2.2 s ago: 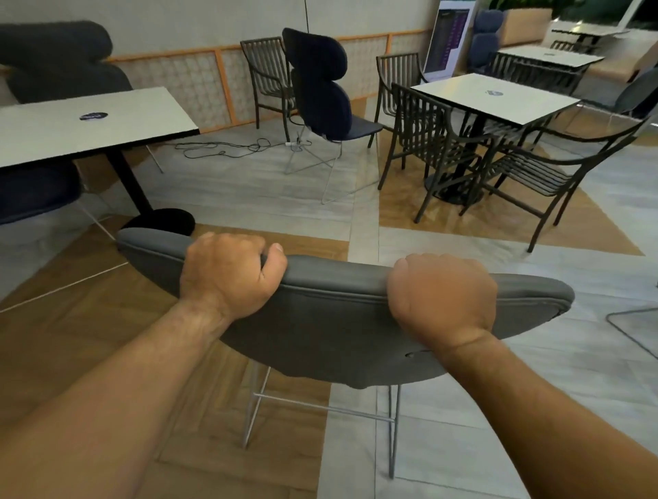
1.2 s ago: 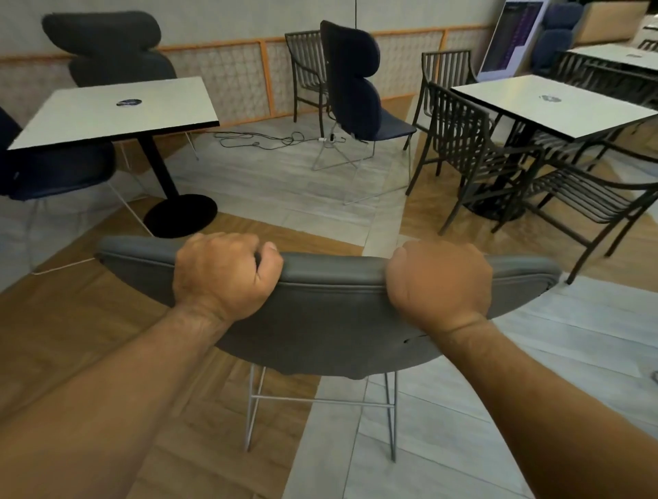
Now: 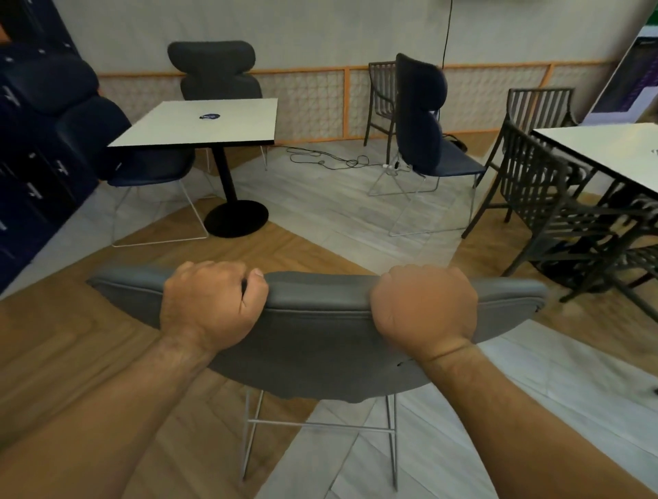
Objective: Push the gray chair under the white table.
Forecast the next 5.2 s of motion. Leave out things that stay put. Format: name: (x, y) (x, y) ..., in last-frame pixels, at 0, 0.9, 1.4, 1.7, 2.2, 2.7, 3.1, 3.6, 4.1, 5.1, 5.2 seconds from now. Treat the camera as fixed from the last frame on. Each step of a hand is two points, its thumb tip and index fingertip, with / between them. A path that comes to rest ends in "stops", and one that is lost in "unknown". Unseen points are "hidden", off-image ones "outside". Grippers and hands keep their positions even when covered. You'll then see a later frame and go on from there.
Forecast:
gray padded chair with wire legs: (319, 350) (326, 341) (363, 307) (357, 281) (349, 265) (365, 261) (359, 251) (336, 229) (297, 201) (255, 164) (253, 160)
left hand: (252, 265)/(235, 298) (272, 260)/(253, 291) (299, 246)/(283, 285) (289, 230)/(278, 262) (295, 217)/(283, 242) (314, 211)/(303, 238) (306, 197)/(293, 223) (278, 179)/(268, 202) (246, 157)/(241, 174) (208, 129)/(203, 146) (207, 127)/(201, 144)
right hand: (391, 269)/(400, 295) (400, 256)/(410, 282) (415, 225)/(423, 247) (398, 208)/(406, 228) (397, 191)/(403, 211) (412, 187)/(418, 209) (400, 179)/(405, 201) (366, 165)/(373, 184) (327, 148)/(334, 165) (278, 123)/(285, 137) (275, 121)/(282, 135)

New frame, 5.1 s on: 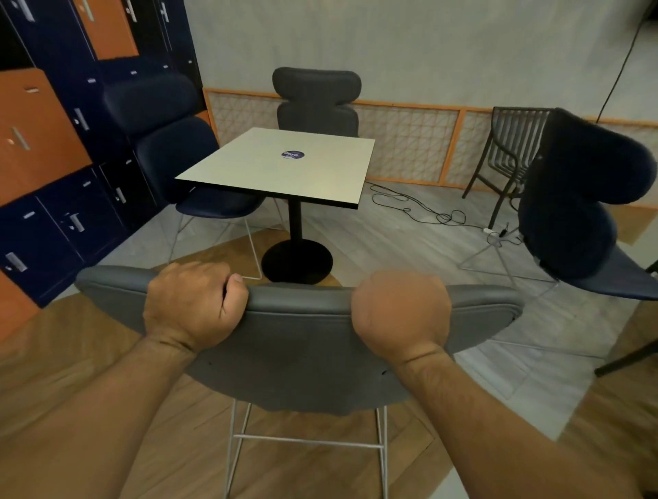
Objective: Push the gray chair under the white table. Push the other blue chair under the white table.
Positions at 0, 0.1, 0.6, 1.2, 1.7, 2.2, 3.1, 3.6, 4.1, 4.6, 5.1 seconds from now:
gray padded chair with wire legs: (303, 360) (302, 344) (299, 301) (278, 256) (239, 224) (222, 212) (207, 208) (209, 196) (216, 201) (242, 191) (242, 191)
left hand: (234, 270)/(217, 297) (235, 261)/(217, 287) (234, 232)/(221, 256) (219, 197)/(206, 220) (197, 174)/(187, 195) (182, 160)/(176, 180) (194, 160)/(187, 175) (189, 150)/(184, 166) (201, 153)/(201, 165) (327, 140)/(324, 138) (421, 122)/(417, 123)
right hand: (371, 276)/(377, 303) (365, 266)/(372, 291) (349, 233)/(356, 254) (316, 199)/(323, 219) (285, 178)/(290, 196) (262, 167)/(269, 186) (259, 158)/(275, 185) (258, 158)/(268, 179) (253, 158)/(262, 176) (370, 159)/(377, 153) (460, 144)/(459, 137)

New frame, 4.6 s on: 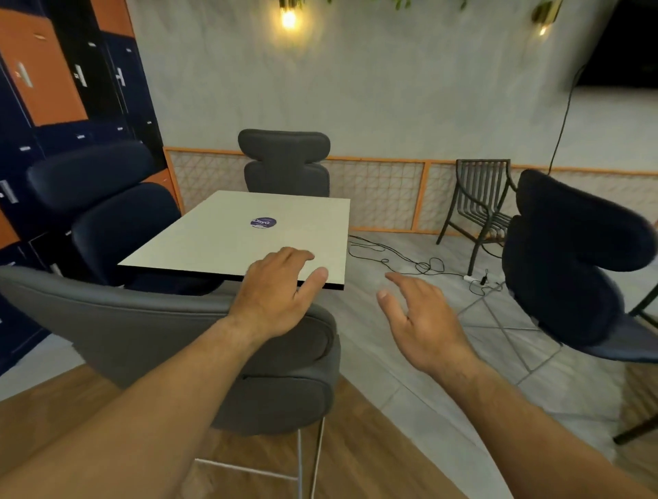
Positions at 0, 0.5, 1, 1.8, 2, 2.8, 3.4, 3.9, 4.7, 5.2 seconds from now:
blue padded chair with wire legs: (571, 283) (571, 283) (571, 283) (571, 283) (570, 281) (556, 291) (553, 292) (542, 291) (545, 292) (556, 285)
left hand: (322, 267)/(313, 254) (448, 240)/(432, 229) (467, 196)/(460, 195) (530, 168)/(525, 167) (533, 170)/(531, 170) (562, 174)/(550, 181) (558, 175)/(545, 182) (546, 182)/(531, 191) (558, 184)/(544, 192) (569, 180)/(555, 189)
right hand: (383, 291)/(386, 272) (498, 262)/(486, 245) (510, 212)/(507, 207) (562, 171)/(568, 170) (562, 171)/(570, 173) (574, 178)/(576, 195) (576, 179)/(577, 196) (575, 186)/(576, 202) (605, 194)/(610, 210) (618, 192)/(622, 206)

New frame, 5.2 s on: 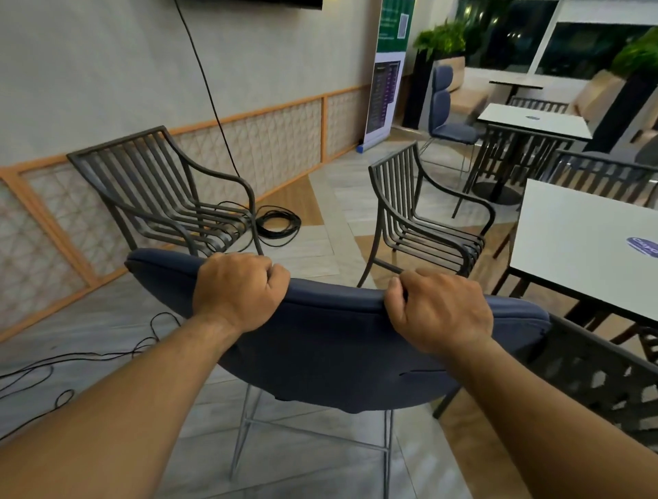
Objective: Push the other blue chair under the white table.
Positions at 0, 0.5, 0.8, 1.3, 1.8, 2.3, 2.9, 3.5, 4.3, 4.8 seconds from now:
blue padded chair with wire legs: (331, 352) (355, 353) (379, 380) (423, 434) (415, 450) (430, 434) (452, 475) (409, 480) (285, 412) (250, 403)
left hand: (274, 261)/(259, 291) (283, 270)/(272, 300) (297, 302)/(285, 339) (332, 378)/(323, 432) (333, 382)/(319, 437) (327, 381)/(320, 431) (363, 454)/outside (299, 468)/outside (149, 393)/(142, 459) (110, 381)/(114, 438)
right hand: (390, 275)/(408, 302) (406, 275)/(420, 299) (428, 291)/(441, 314) (469, 323)/(481, 340) (462, 320)/(477, 346) (461, 325)/(472, 349) (469, 342)/(473, 360) (407, 333)/(416, 350) (287, 296)/(304, 315) (257, 288)/(277, 306)

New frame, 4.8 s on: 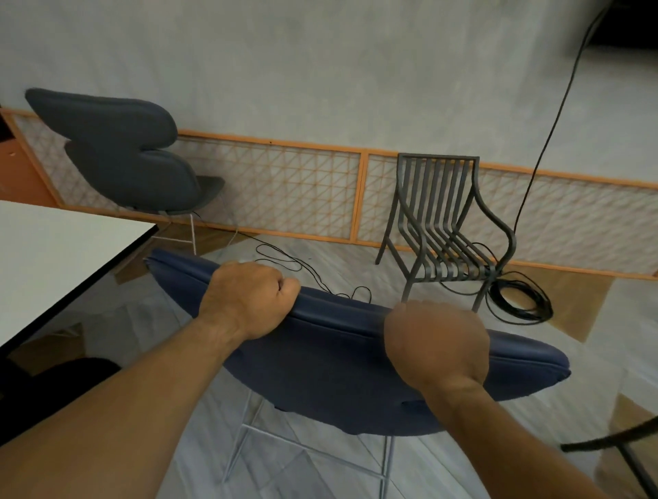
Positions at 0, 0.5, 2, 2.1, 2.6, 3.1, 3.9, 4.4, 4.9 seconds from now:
blue padded chair with wire legs: (329, 370) (364, 379) (300, 344) (300, 344) (351, 331) (387, 351) (387, 343) (411, 330) (403, 322)
left hand: (286, 275)/(266, 304) (309, 304)/(290, 330) (239, 286)/(222, 326) (236, 288)/(218, 326) (251, 310)/(243, 335) (314, 330)/(286, 372) (297, 335)/(292, 369) (348, 337)/(366, 380) (341, 327)/(361, 360)
right hand: (402, 302)/(407, 333) (430, 294)/(439, 320) (347, 254)/(356, 277) (347, 255)/(357, 278) (359, 260)/(370, 280) (386, 268)/(397, 286) (382, 265)/(393, 281) (383, 249)/(392, 260) (369, 242)/(376, 253)

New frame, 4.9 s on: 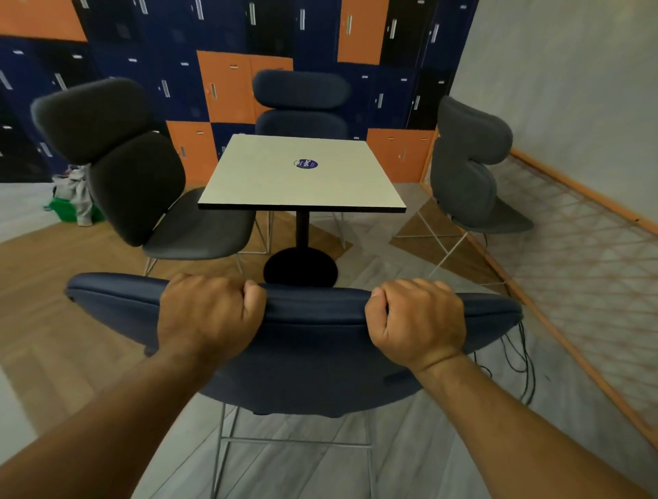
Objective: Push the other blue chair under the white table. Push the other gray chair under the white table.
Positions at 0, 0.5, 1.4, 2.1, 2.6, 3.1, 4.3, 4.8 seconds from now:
blue padded chair with wire legs: (303, 365) (312, 323) (302, 280) (312, 281) (320, 285) (317, 286) (461, 225) hidden
left hand: (247, 276)/(233, 311) (263, 241)/(258, 267) (265, 207)/(261, 227) (278, 203)/(268, 228) (282, 211)/(274, 236) (298, 202)/(288, 218) (534, 140)/(512, 135) (508, 120)/(492, 117)
right hand: (381, 285)/(391, 312) (377, 243)/(386, 268) (361, 205)/(368, 229) (372, 202)/(378, 224) (379, 209)/(384, 233) (374, 209)/(381, 232) (561, 148)/(557, 151) (537, 121)/(537, 123)

